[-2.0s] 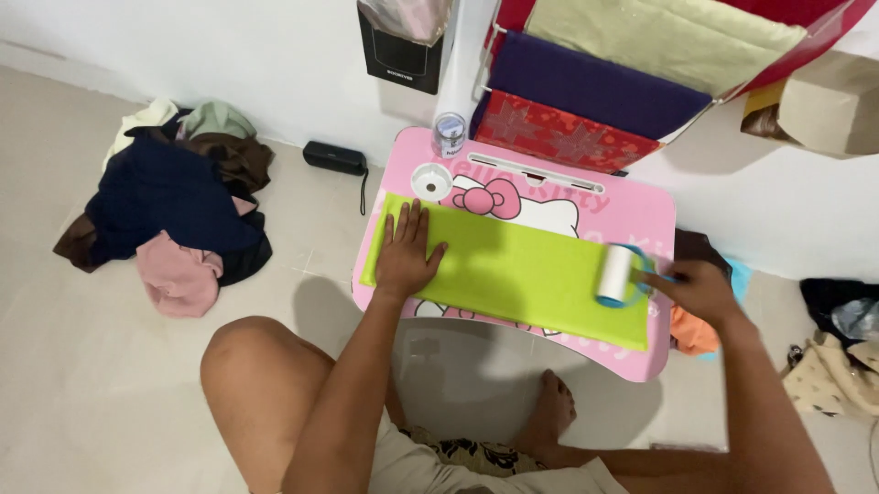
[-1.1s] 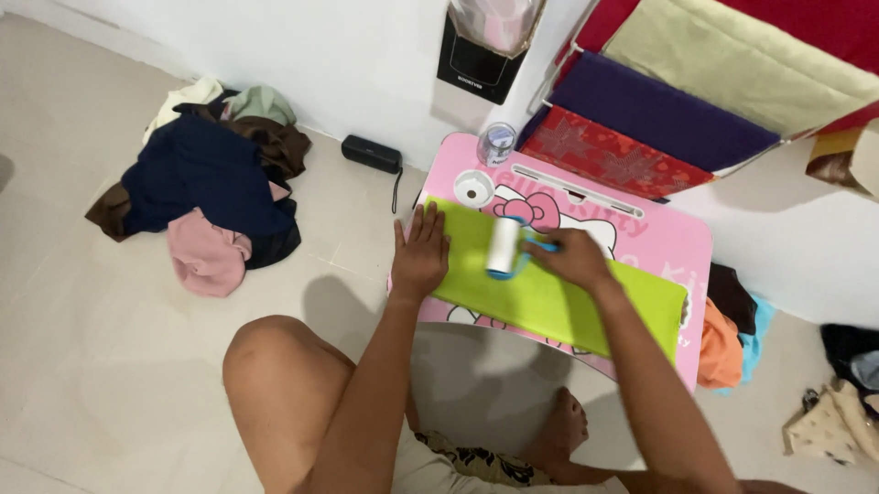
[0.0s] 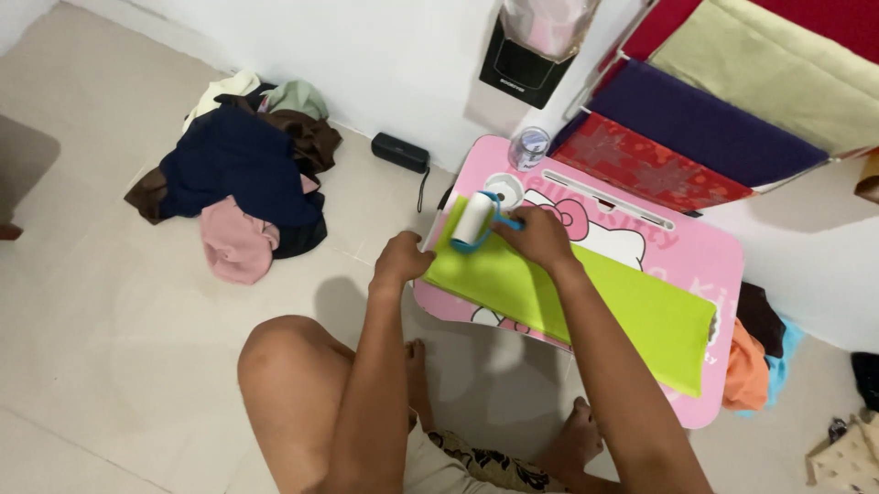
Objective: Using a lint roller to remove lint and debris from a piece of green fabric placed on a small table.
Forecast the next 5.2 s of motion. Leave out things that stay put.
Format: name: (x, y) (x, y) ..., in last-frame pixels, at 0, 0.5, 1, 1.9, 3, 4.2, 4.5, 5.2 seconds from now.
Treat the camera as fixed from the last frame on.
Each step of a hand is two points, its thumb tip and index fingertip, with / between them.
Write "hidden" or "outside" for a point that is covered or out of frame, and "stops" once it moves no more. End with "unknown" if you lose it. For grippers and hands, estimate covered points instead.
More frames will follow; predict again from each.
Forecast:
blue lint roller: (485, 221) (556, 265) (469, 241) (465, 260) (714, 367) (707, 323) (607, 270) (695, 303)
left hand: (433, 254)/(418, 239) (421, 261)/(418, 254) (420, 274)/(412, 268) (404, 261)/(395, 245) (497, 257)/(472, 219) (498, 256)/(472, 223) (498, 256)/(472, 223) (495, 251)/(473, 215)
right hand: (491, 226)/(507, 228) (572, 275)/(590, 284) (476, 249)/(496, 255) (472, 269)/(492, 272) (729, 373)/(753, 398) (726, 332)/(744, 344) (623, 279)/(642, 286) (711, 313)/(736, 333)

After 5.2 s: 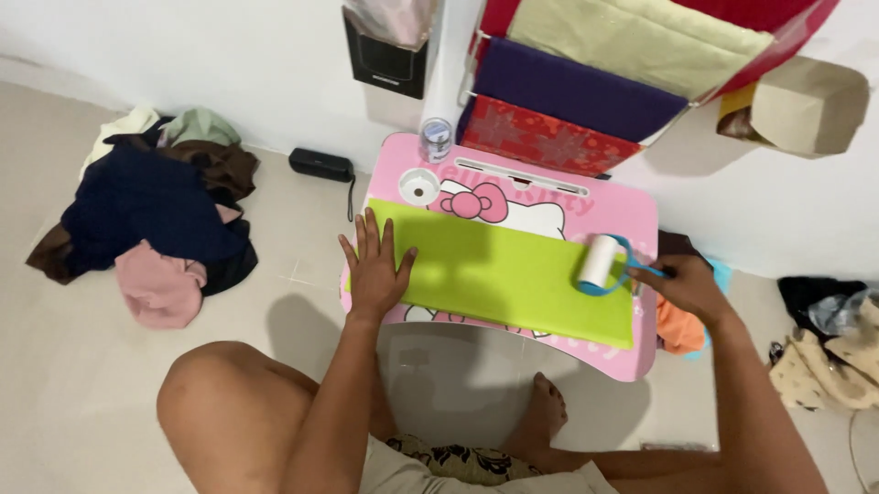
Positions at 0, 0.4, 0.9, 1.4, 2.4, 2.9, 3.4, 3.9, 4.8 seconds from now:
blue lint roller: (613, 265) (446, 232) (373, 212) (486, 273) (418, 255) (379, 268) (503, 281) (645, 317) (815, 130)
left hand: (413, 250)/(389, 218) (348, 235)/(328, 233) (324, 228)/(330, 240) (311, 225)/(316, 231) (320, 228)/(320, 232) (322, 226)/(323, 226) (418, 246)/(393, 222) (415, 253)/(385, 224) (409, 251)/(378, 222)
right hand: (627, 272)/(653, 286) (454, 237)/(474, 240) (382, 220)/(404, 221) (501, 282)/(520, 286) (429, 264)/(451, 264) (387, 279)/(406, 272) (514, 290)/(528, 285) (660, 327)/(695, 344) (792, 174)/(795, 166)

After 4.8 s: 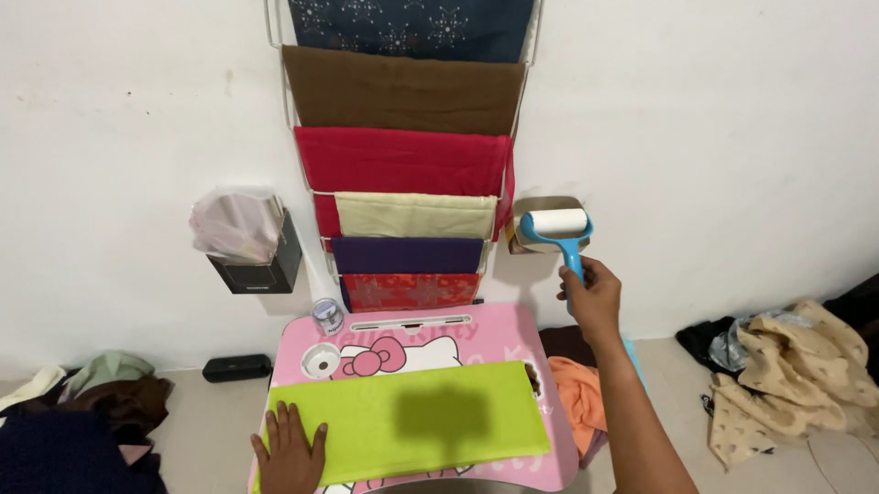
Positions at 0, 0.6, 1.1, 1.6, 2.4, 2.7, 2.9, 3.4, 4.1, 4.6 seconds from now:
blue lint roller: (564, 237) (562, 251) (562, 251) (562, 251) (562, 251) (562, 251) (562, 251) (562, 251) (562, 251) (587, 235)
folded lime green fabric: (402, 424) (402, 424) (412, 442) (409, 458) (414, 431) (409, 428) (409, 415) stops
left hand: (323, 424)/(290, 405) (338, 444)/(310, 414) outside/(312, 460) outside (306, 410)/(293, 389) (346, 421)/(331, 394) (346, 410)/(330, 384) (329, 409)/(306, 386) (336, 417)/(322, 388) (333, 418)/(323, 396)
right hand: (564, 269)/(568, 262) (536, 359)/(536, 339) (522, 485)/(507, 455) (545, 469)/(534, 453) (522, 370)/(534, 356) (460, 413)/(473, 386) (458, 398)/(470, 369) (463, 401)/(484, 368) (573, 298)/(593, 277) (599, 273)/(616, 265)

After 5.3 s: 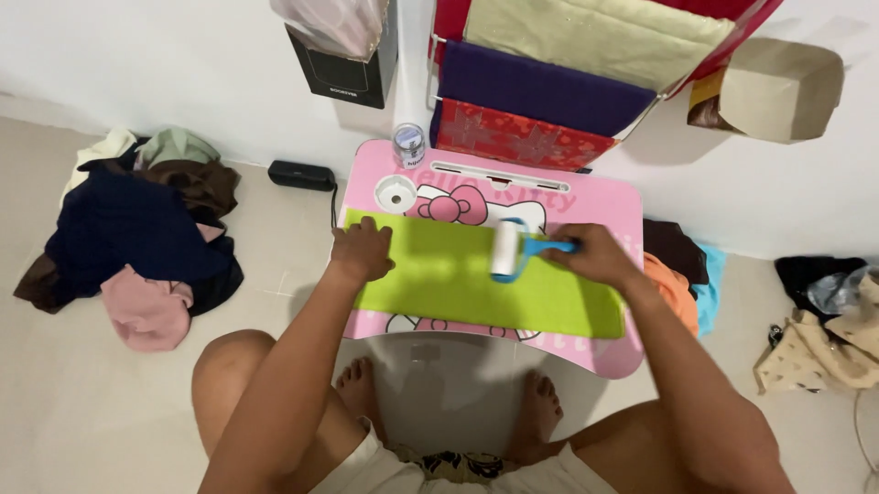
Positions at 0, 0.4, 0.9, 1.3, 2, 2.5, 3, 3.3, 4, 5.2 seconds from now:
blue lint roller: (522, 248) (615, 268) (544, 285) (610, 296) (620, 323) (519, 298) (582, 312) (575, 303) (461, 253) (350, 262)
left hand: (391, 263)/(383, 236) (377, 264)/(376, 240) (372, 286)/(373, 241) (372, 286)/(373, 245) (369, 281)/(374, 248) (375, 287)/(376, 244) (369, 282)/(375, 249) (370, 277)/(377, 243) (566, 320)/(545, 279) (561, 321)/(544, 272)
right hand: (543, 254)/(546, 244) (644, 272)/(652, 272) (573, 293)/(578, 284) (639, 309)/(643, 300) (650, 332)/(665, 338) (544, 303)/(549, 292) (609, 319)/(613, 307) (607, 308)/(611, 302) (485, 257)/(487, 242) (374, 266)/(383, 262)

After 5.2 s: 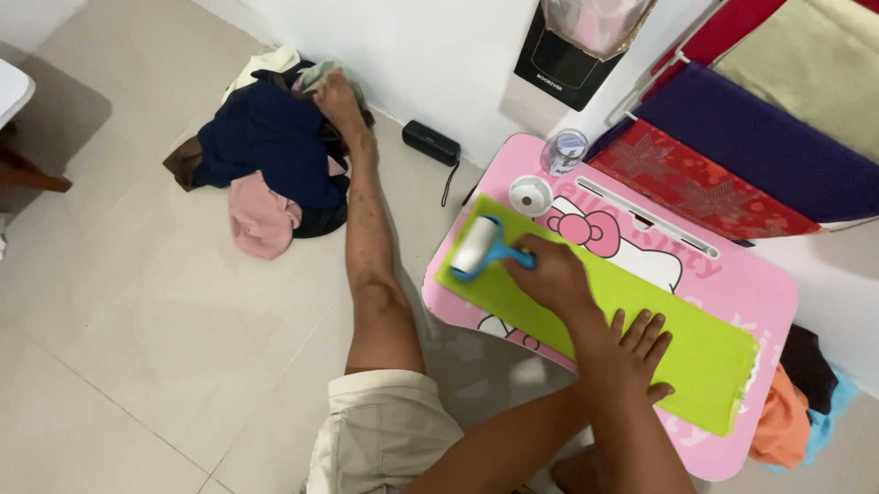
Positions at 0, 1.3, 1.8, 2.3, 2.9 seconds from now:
blue lint roller: (489, 250) (575, 289) (500, 232) (631, 238) (614, 276)
left hand: (670, 389)/(671, 332) (387, 78)/(387, 66) (385, 77)/(385, 67) (544, 292)/(545, 273) (531, 260)/(524, 223)
right hand: (509, 261)/(516, 260) (597, 305)/(600, 293) (522, 243)/(530, 237) (656, 256)/(667, 251) (636, 289)/(648, 286)

